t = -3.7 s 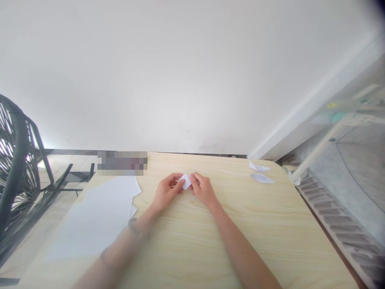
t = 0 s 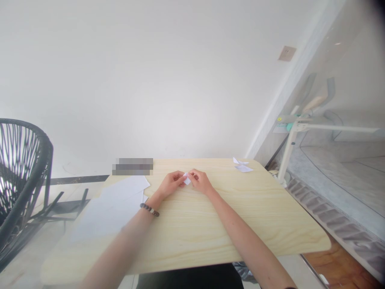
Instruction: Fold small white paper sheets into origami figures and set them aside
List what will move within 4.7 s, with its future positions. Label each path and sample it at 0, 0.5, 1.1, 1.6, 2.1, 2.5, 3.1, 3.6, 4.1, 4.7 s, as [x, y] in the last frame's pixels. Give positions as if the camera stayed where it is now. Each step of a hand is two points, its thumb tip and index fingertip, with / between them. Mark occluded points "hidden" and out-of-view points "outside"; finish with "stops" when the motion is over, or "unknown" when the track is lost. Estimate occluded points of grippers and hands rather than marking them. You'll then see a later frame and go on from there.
left hand: [186, 177]/[188, 178] [186, 177]/[188, 176] [182, 173]/[184, 173] [181, 175]/[184, 173] [185, 179]/[188, 177] [183, 177]/[185, 178] [184, 177]/[185, 177] [185, 179]/[183, 179] [184, 179]/[183, 177] [183, 175]/[183, 172]
right hand: [189, 175]/[188, 179] [189, 177]/[187, 178] [193, 172]/[191, 174] [193, 172]/[191, 171] [190, 175]/[188, 175] [190, 175]/[188, 175] [189, 178]/[187, 175] [193, 172]/[191, 172] stops

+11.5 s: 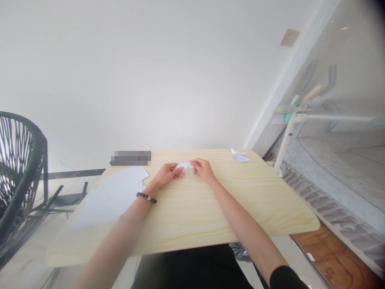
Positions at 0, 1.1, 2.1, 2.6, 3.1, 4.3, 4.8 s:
right hand: [192, 163]/[190, 166] [191, 164]/[187, 163] [187, 171]/[186, 169] [189, 168]/[188, 165] [192, 162]/[189, 164] stops

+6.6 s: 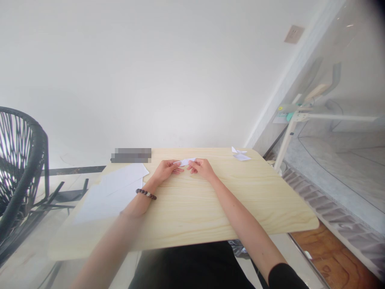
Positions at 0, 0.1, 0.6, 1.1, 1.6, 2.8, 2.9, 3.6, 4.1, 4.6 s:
left hand: [181, 164]/[184, 163] [181, 164]/[184, 164] [183, 168]/[184, 166] [183, 167]/[183, 167] [183, 166]/[183, 168] [181, 165]/[181, 166] [181, 166]/[181, 166] [180, 167]/[182, 166] [181, 170]/[183, 169] [184, 173]/[186, 173]
right hand: [191, 162]/[187, 164] [191, 162]/[187, 164] [191, 163]/[188, 168] [191, 161]/[189, 166] [192, 160]/[189, 167] [191, 164]/[191, 162] [191, 165]/[190, 164] [189, 168]/[188, 166] stops

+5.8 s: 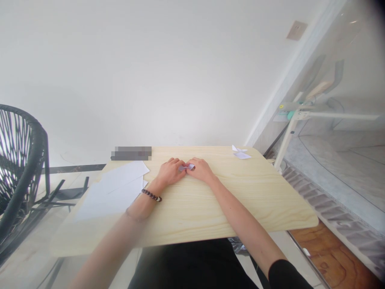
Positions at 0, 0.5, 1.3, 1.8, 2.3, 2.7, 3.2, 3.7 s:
left hand: [186, 171]/[186, 167] [186, 170]/[185, 167] [177, 165]/[182, 164] [176, 164]/[179, 161] [178, 165]/[181, 166] [178, 164]/[180, 164] [179, 164]/[180, 162] [182, 169]/[182, 165]
right hand: [188, 169]/[186, 167] [187, 168]/[187, 167] [196, 164]/[193, 163] [195, 164]/[193, 164] [194, 163]/[190, 162] [191, 165]/[189, 162] [191, 165]/[188, 165] [189, 169]/[189, 166]

